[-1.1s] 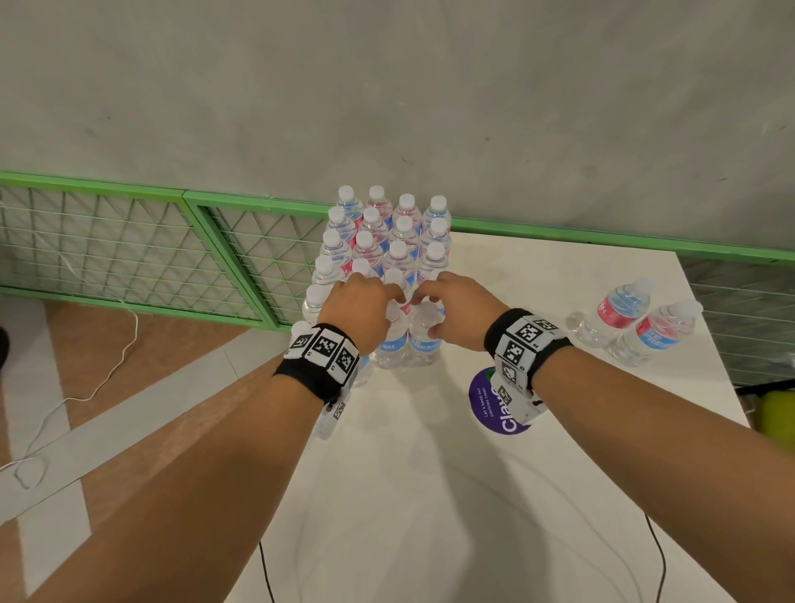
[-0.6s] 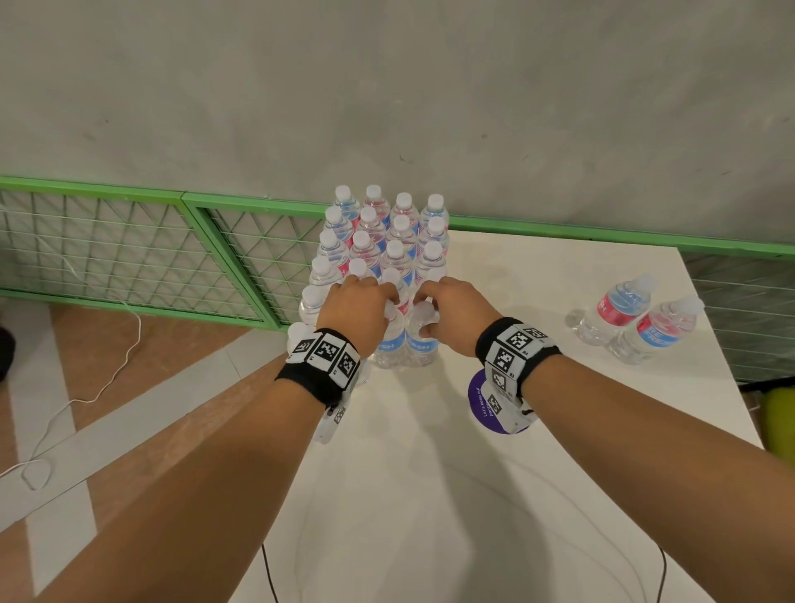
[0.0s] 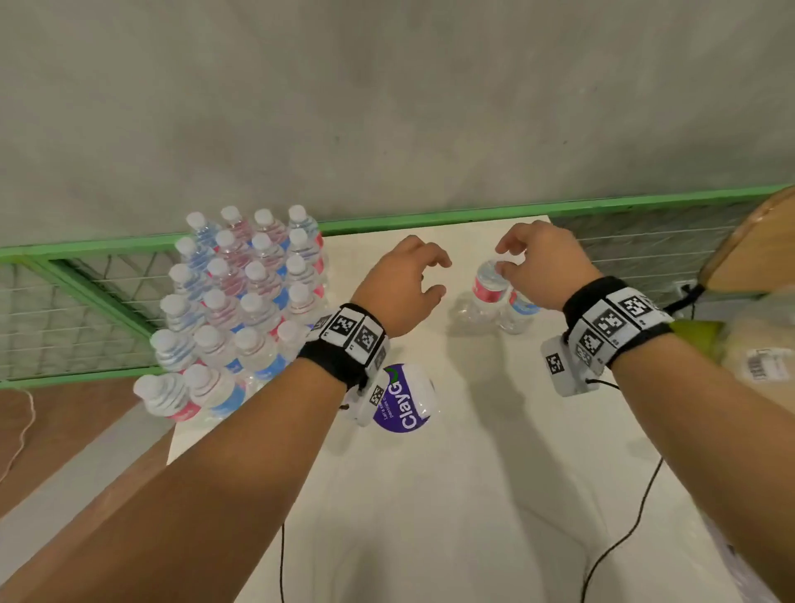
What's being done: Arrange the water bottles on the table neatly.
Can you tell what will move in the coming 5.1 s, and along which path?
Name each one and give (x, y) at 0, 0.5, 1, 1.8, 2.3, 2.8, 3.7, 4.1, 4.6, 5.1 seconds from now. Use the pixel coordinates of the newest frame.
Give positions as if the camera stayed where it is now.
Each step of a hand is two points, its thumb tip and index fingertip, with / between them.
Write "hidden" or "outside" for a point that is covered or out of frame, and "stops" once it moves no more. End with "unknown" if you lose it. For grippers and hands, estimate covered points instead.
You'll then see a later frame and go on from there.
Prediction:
clear water bottle with pink and blue label: (486, 295) (501, 289) (457, 336) (265, 402) (258, 399) (257, 400) (259, 399) stops
clear water bottle with pink and blue label: (520, 307) (536, 304) (509, 332) (317, 402) (292, 392) stops
left hand: (441, 289)/(446, 265) (501, 289)/(520, 258) (465, 315)/(459, 298) (274, 395)/(264, 372) (259, 390)/(248, 368) (251, 392)/(247, 367) (252, 400)/(247, 366) (249, 408)/(250, 360) (252, 403)/(251, 364) (245, 396)/(254, 364)
right hand: (500, 265)/(501, 252) (560, 299)/(532, 278) (509, 317)/(516, 301) (314, 396)/(316, 374) (283, 383)/(294, 362) (291, 382)/(283, 364) (289, 400)/(284, 362) (296, 403)/(274, 368) (291, 400)/(287, 363) (293, 401)/(283, 368)

